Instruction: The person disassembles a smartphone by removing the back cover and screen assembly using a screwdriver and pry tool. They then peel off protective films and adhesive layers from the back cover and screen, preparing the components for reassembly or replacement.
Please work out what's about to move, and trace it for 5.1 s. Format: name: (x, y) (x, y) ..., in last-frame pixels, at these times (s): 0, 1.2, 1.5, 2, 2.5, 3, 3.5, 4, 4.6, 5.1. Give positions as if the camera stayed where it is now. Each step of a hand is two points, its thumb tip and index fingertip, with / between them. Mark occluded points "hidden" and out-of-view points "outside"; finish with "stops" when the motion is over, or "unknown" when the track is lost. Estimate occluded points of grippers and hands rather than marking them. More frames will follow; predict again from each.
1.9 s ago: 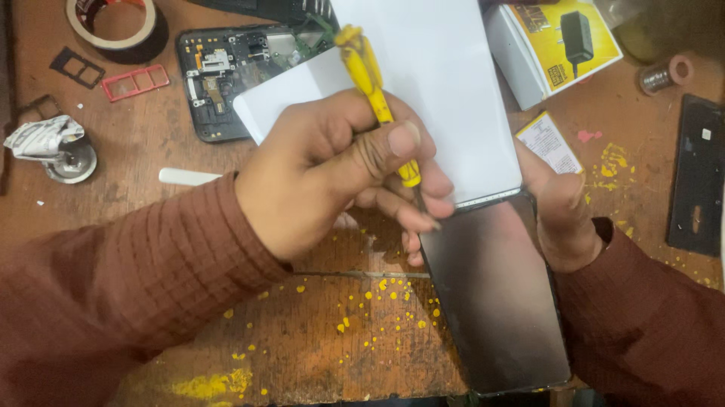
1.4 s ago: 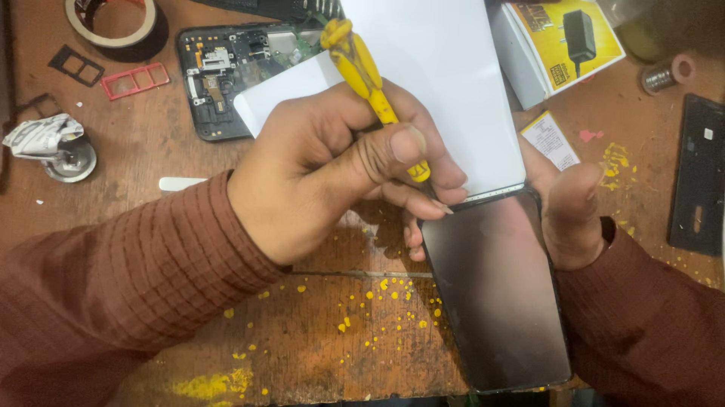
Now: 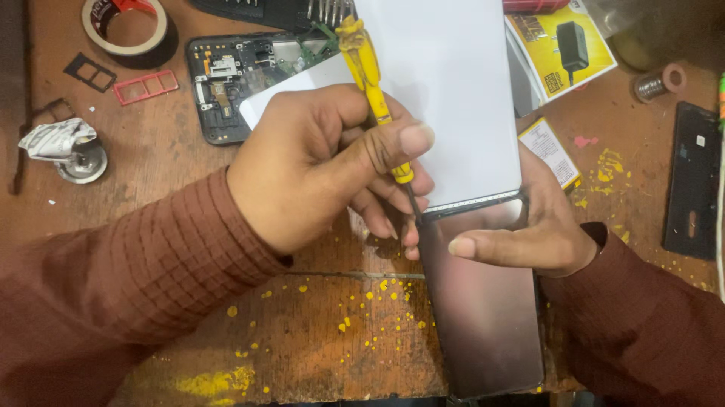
yellow screwdriver: (381, 111) (400, 139) (398, 143) (398, 144) (397, 152) (366, 167) (371, 186) (380, 220) (380, 272) (351, 303)
phone screen panel with white back: (447, 90) (449, 135) (449, 143) (439, 146) stops
rose-gold back cover sheet: (484, 300) (450, 352) (450, 361) (447, 369) (448, 363) (448, 362) (448, 359) (448, 359) (448, 369) (447, 367)
black phone housing with white specks: hidden hidden hidden hidden hidden hidden hidden (419, 251) (419, 265) (408, 274)
left hand: (414, 132)/(420, 147) (425, 213)/(418, 171) (422, 216)/(414, 177) (424, 214)/(413, 179) (437, 206)/(417, 201) (415, 203)/(407, 220) (416, 235)/(404, 250) (425, 273)/(416, 284) (408, 335)/(418, 325) (371, 360)/(393, 360)
right hand: (463, 247)/(437, 143) (441, 273)/(472, 152) (428, 280)/(495, 155) (424, 281)/(478, 208) (426, 269)/(438, 239) (426, 270)/(428, 239) (428, 267)/(434, 241) (429, 266)/(433, 246) (439, 265)/(440, 257) (459, 266)/(444, 258)

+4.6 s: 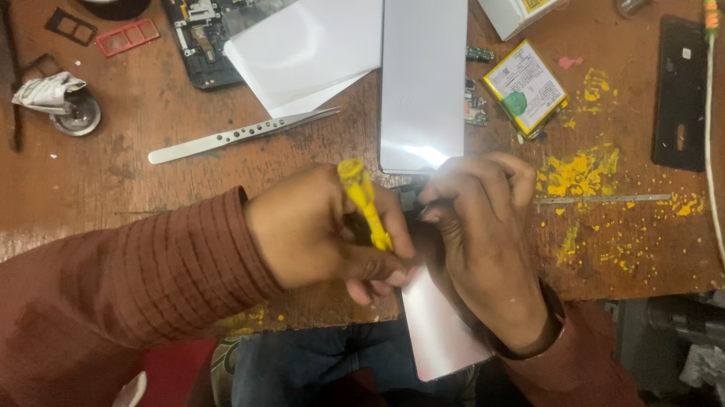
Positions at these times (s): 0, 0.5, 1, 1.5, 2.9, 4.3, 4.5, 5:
yellow screwdriver: (370, 213) (344, 244) (321, 225) (325, 267) stops
phone screen panel with white back: (423, 77) (423, 77) (423, 77) (445, 87) (453, 71) (424, 21) stops
rose-gold back cover sheet: (439, 296) (439, 295) (438, 287) (437, 297) (434, 316) (431, 169) (436, 162) (447, 225)
black phone housing with white specks: (408, 201) (397, 210) (411, 202) (412, 207) (409, 207) (393, 138) (402, 135) (428, 172)
left hand: (399, 267)/(409, 259) (366, 293)/(386, 291) (358, 244)/(387, 233) (381, 245)/(388, 231) (368, 230)/(383, 218) (351, 195)/(383, 160) (351, 198)/(387, 158) (351, 199)/(390, 157)
right hand: (429, 202)/(428, 193) (449, 202)/(433, 194) (446, 193)/(441, 187) (423, 207)/(443, 191) (401, 280)/(412, 246) (408, 251)/(387, 226) (403, 234)/(387, 228) (432, 243)/(424, 242)

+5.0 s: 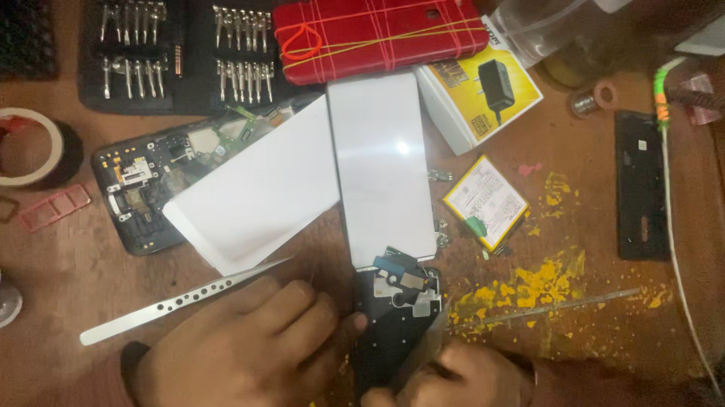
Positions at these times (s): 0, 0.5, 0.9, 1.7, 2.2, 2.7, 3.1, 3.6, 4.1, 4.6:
rose-gold back cover sheet: (421, 356) (455, 354) (465, 349) (450, 373) (462, 399) (436, 323) (430, 345) (432, 367) (434, 388) (593, 218)
black phone housing with white specks: (391, 333) (385, 340) (374, 352) (393, 406) outside outside outside outside outside outside
left hand: (310, 374)/(349, 320) (311, 368)/(344, 319) (315, 371)/(335, 325) (321, 351)/(339, 327) (320, 383)/(348, 327) (319, 377)/(338, 343) (309, 378)/(331, 351) (305, 384)/(339, 357) (303, 387)/(334, 365) (311, 404)/(327, 379)
right hand: (408, 377)/(398, 380) (434, 385)/(436, 378) (438, 393)/(447, 378) outside/(460, 391) outside/(463, 397) outside/(489, 382) outside/(493, 404) outside outside (675, 295)/(641, 239)

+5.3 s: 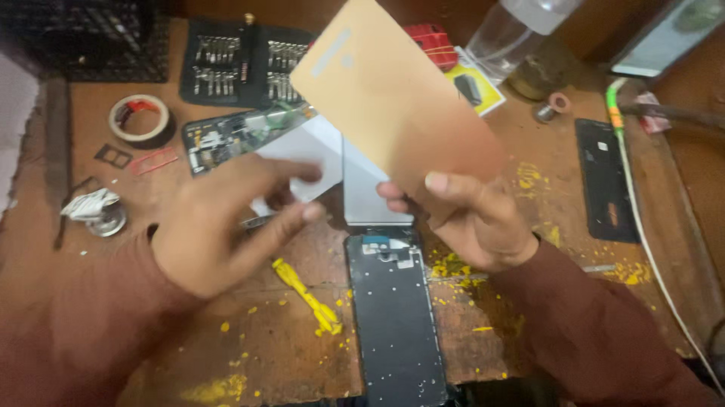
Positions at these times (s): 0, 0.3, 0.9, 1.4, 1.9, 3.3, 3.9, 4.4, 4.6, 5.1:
rose-gold back cover sheet: (397, 107) (374, 132) (369, 219) (362, 164) (361, 187) (471, 121) (470, 126) (290, 318) (318, 332) (378, 365)
white and translucent film sheets: (304, 153) (304, 153) (304, 153) (304, 153) (304, 153) (301, 171) (295, 156) (286, 132) (298, 120) (301, 127)
left hand: (305, 218)/(316, 180) (324, 139)/(334, 114) (313, 181)/(315, 148) (320, 185)/(314, 128) (325, 197)/(325, 156) (304, 188)/(269, 141) (282, 144)/(268, 125) (270, 138)/(240, 80) (276, 138)/(263, 87) (367, 224)/(335, 165)
right hand: (434, 180)/(406, 145) (435, 202)/(360, 163) (402, 213)/(369, 175) (392, 223)/(366, 185) (390, 221)/(363, 186) (508, 104)/(437, 94) (508, 100)/(440, 85) (447, 267)/(408, 161) (448, 308)/(397, 207) (454, 386)/(362, 318)

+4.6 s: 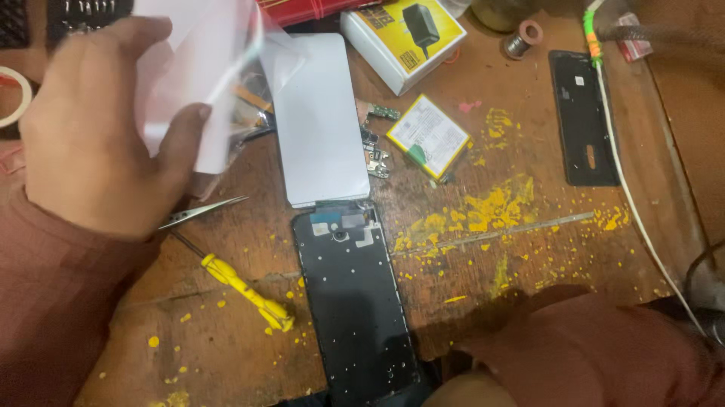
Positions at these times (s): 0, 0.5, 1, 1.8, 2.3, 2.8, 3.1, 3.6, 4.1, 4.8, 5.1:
phone screen panel with white back: (321, 119) (321, 119) (335, 115) (347, 123) (351, 128) (375, 119) (337, 101) (274, 59) (366, 227) (370, 216) (349, 190)
rose-gold back cover sheet: (252, 353) (336, 374) (400, 390) (393, 405) (390, 405) (405, 402) (412, 394) (547, 52) (442, 137) (442, 148) (438, 136)
left hand: (189, 106)/(144, 34) (323, 203)/(276, 135) (338, 177)/(281, 97) (342, 169)/(277, 88) (354, 174)/(309, 115) (334, 155)/(335, 111) (283, 112)/(290, 68) (267, 112)/(223, 45) (310, 175)/(292, 186) (329, 179)/(313, 120) (316, 177)/(301, 117)
right hand: (412, 307)/(349, 183) (425, 390)/(322, 314) outside/(316, 392) outside outside/(319, 403) outside/(336, 403) outside (672, 5)/(526, 59) (470, 117)/(408, 125) (404, 195)/(382, 150) (420, 159)/(386, 126)

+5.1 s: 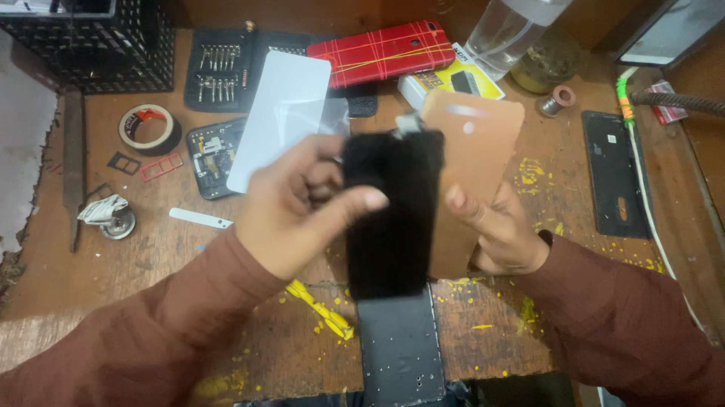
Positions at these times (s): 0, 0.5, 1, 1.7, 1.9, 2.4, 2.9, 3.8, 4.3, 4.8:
phone screen panel with white back: (391, 213) (370, 191) (413, 223) (403, 177) (411, 186) (410, 181) (406, 173) (410, 206) (398, 201) (394, 200)
rose-gold back cover sheet: (470, 175) (449, 184) (461, 189) (468, 119) hidden hidden hidden (466, 204) (453, 210) (451, 198)
left hand: (366, 199)/(359, 151) (335, 164)/(316, 82) (390, 221)/(364, 134) (383, 216)/(358, 214) (386, 221)/(358, 215) (386, 218)/(355, 213) (380, 204)/(363, 198) (373, 218)/(380, 190) (367, 209)/(369, 141) (360, 208)/(361, 146)
right hand: (453, 193)/(426, 164) (442, 204)/(412, 170) (439, 226)/(388, 208) (591, 68)/outside (589, 64)/(709, 10) (600, 47)/outside (499, 126)/(510, 101) (482, 169)/(449, 171) (484, 135)/(430, 124) (446, 176)/(454, 95)

